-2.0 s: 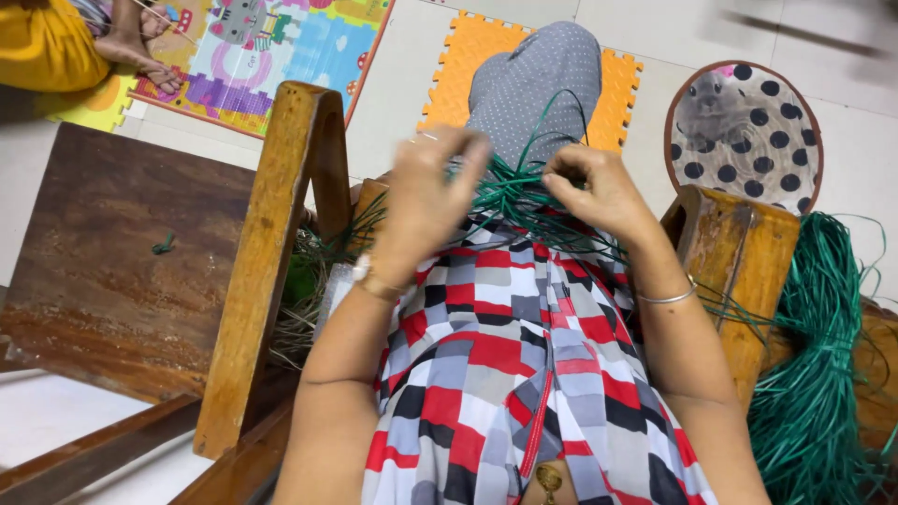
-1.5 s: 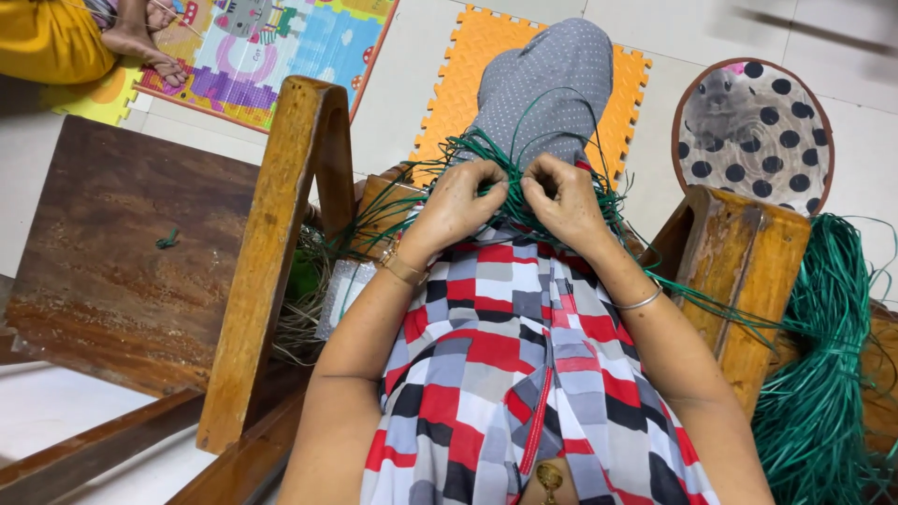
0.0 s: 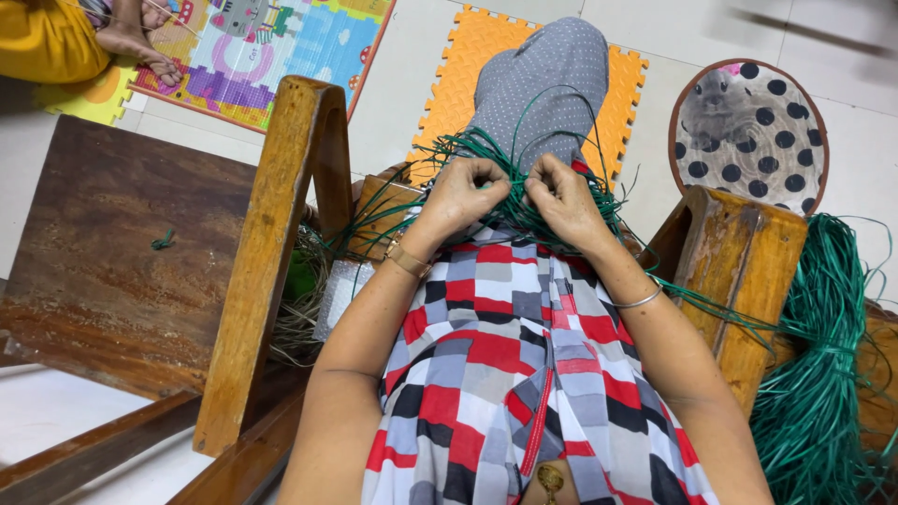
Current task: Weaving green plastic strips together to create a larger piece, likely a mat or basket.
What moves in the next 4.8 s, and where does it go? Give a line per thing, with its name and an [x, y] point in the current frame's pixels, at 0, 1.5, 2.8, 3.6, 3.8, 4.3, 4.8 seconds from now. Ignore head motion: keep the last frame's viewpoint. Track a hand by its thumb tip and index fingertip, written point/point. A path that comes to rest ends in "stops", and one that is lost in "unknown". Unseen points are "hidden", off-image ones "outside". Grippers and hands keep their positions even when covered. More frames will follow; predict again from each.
single green plastic strip: [553, 90] [637, 111] [581, 139] hidden hidden hidden hidden
right hand: [530, 184]/[530, 190] [600, 146]/[591, 152] [517, 201]/[511, 199] [513, 187]/[518, 184] [515, 193]/[519, 189] [515, 178]/[516, 178] [520, 196]/[526, 188]

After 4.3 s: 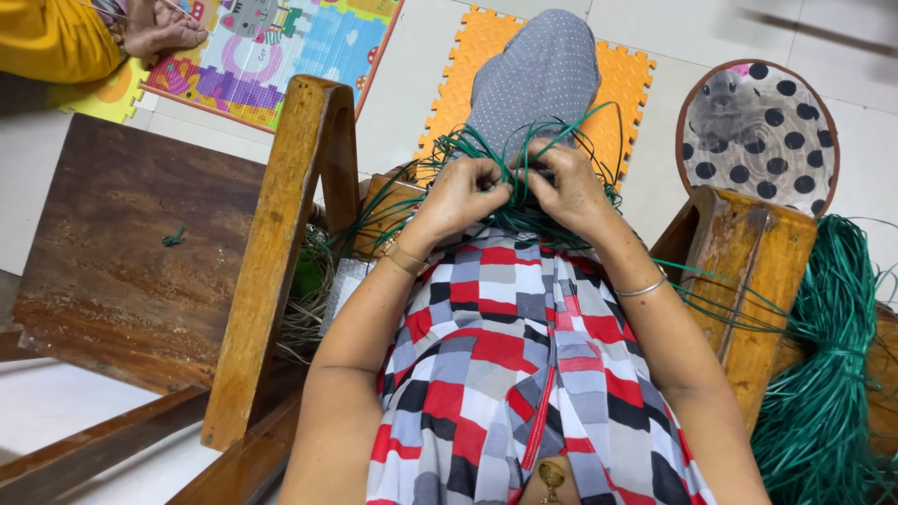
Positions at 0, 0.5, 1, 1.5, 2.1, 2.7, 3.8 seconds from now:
green woven piece with loose ends: [515, 195] [512, 195] [508, 150] [506, 166] [468, 187] [482, 182] [482, 182]
tied bundle of green strips: [839, 351] [839, 351] [839, 351] [839, 351] [839, 351] [844, 366] outside
left hand: [506, 193]/[498, 195] [502, 191]/[498, 196] [497, 155]/[488, 159] [482, 139]/[472, 143] [375, 38]/[334, 5] [442, 41]/[443, 12] [693, 185]/[695, 187]
right hand: [518, 175]/[520, 175] [524, 193]/[530, 185] [498, 215]/[509, 209] [534, 227]/[537, 233] [585, 247]/[594, 192] [805, 335]/[878, 349] outside

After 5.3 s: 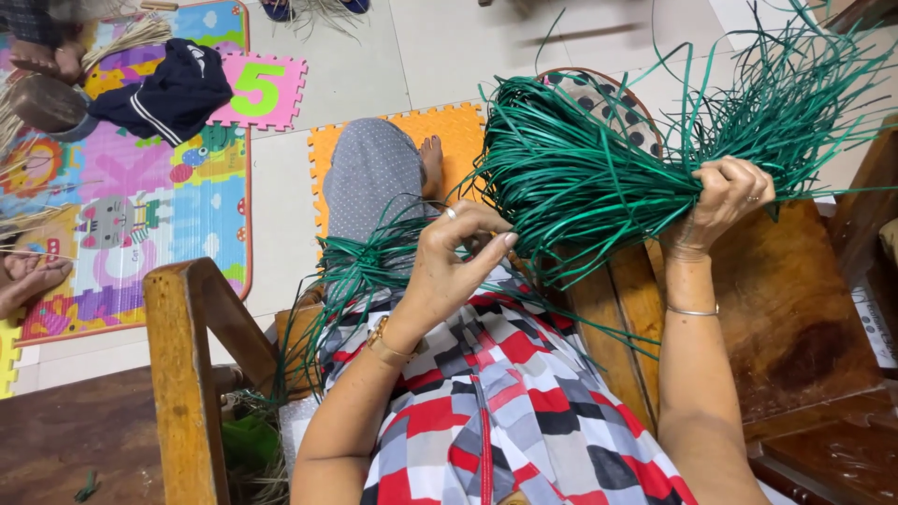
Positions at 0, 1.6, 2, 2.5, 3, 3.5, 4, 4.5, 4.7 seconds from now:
tied bundle of green strips: [665, 182] [554, 369] stops
single green plastic strip: hidden [373, 222] [371, 212] [426, 183] [394, 165] [399, 141] [410, 221] [388, 214] [368, 209]
left hand: [510, 241]/[510, 240] [445, 241]/[441, 230] [435, 250]/[428, 233] [351, 172]/[350, 167] [174, 200]/[176, 196] [131, 204]/[101, 182] [386, 229]/[391, 217] [339, 193]/[334, 187] [267, 166]/[260, 160]
right hand: [688, 155]/[696, 170] [598, 219]/[586, 168] [465, 238]/[457, 227] [491, 196]/[491, 207] [548, 144]/[546, 151] [508, 134]/[502, 144] [430, 202]/[424, 216] [422, 221]/[424, 238] [429, 231]/[432, 245]

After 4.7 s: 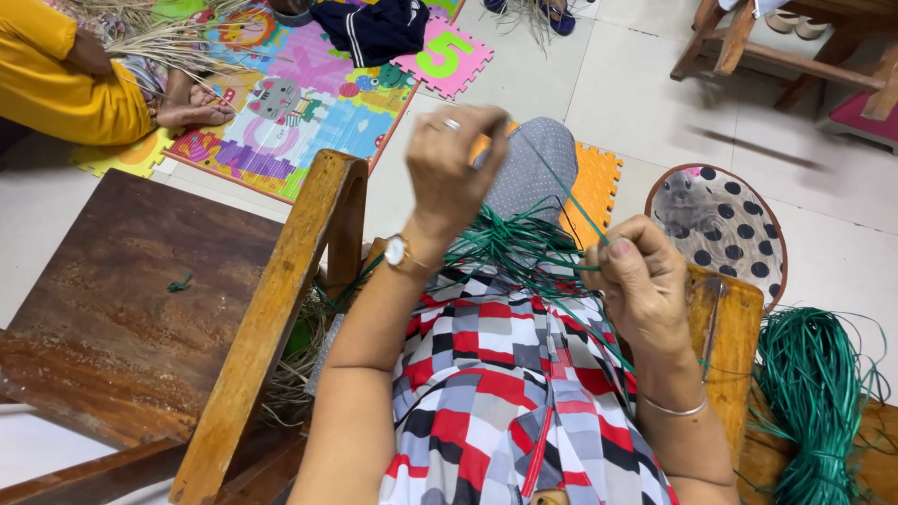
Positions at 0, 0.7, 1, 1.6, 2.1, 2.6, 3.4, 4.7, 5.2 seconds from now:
single green plastic strip: [572, 199] [627, 198] [659, 169] [618, 221] [623, 225] [578, 200] [597, 129] [623, 223] [619, 216]
left hand: [506, 123]/[507, 116] [289, 135]/[286, 132] [376, 113]/[380, 119] [603, 237]/[611, 228] [598, 233]/[603, 222] [527, 152]/[528, 152] [414, 134]/[408, 125] [459, 152]/[472, 157] [445, 148]/[457, 150]
right hand: [616, 244]/[608, 258] [883, 256]/[875, 268] outside/[851, 300] [601, 233]/[593, 255] [624, 226]/[607, 222] [620, 252]/[619, 247] [708, 221]/[708, 216] unknown

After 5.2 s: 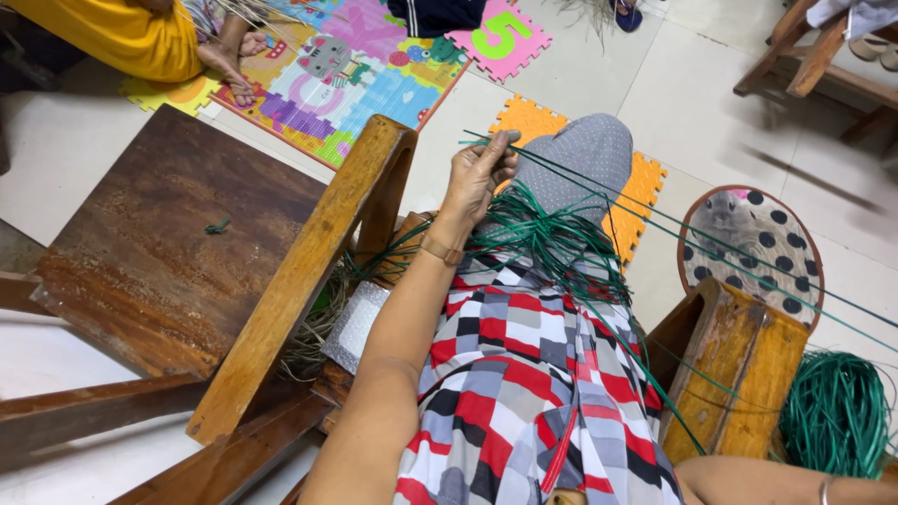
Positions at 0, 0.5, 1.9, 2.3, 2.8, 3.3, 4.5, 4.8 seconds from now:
single green plastic strip: [673, 227] [671, 161] [438, 246] [433, 254] [429, 243] [428, 245] [417, 262] [411, 264]
left hand: [503, 133]/[513, 137] [370, 96]/[386, 82] [551, 238]/[550, 240] [540, 241]/[542, 242] [540, 235]/[540, 238] [540, 242]/[539, 246] [548, 248]/[544, 249] [543, 235]/[536, 243]

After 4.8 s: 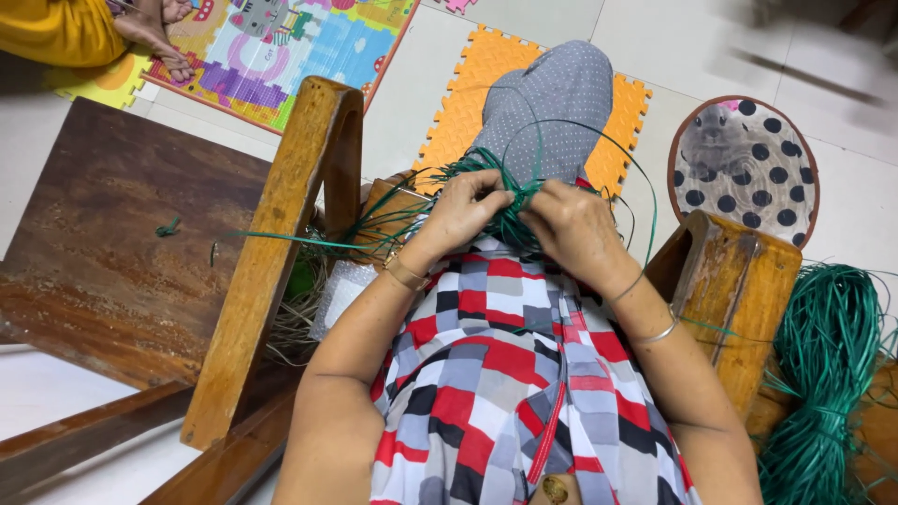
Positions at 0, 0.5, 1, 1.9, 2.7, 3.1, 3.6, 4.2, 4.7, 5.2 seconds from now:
green woven piece with loose ends: [516, 201] [517, 145] [511, 168] [512, 166] [521, 176] [516, 187] [527, 173] stops
left hand: [507, 197]/[501, 206] [515, 151]/[508, 159] [501, 173]/[497, 180] [511, 158]/[504, 171] [523, 173]/[508, 185] [387, 19]/[382, 26] [502, 176]/[505, 183] [509, 167]/[508, 163] [514, 174]/[506, 172] [515, 174]/[519, 167]
right hand: [529, 215]/[533, 217] [503, 203]/[524, 155] [520, 218]/[521, 177] [807, 231]/[852, 172] [514, 234]/[534, 244] [512, 227]/[535, 242] [514, 217]/[526, 226] [537, 201]/[538, 178] [534, 200]/[537, 191] [529, 199]/[536, 202]

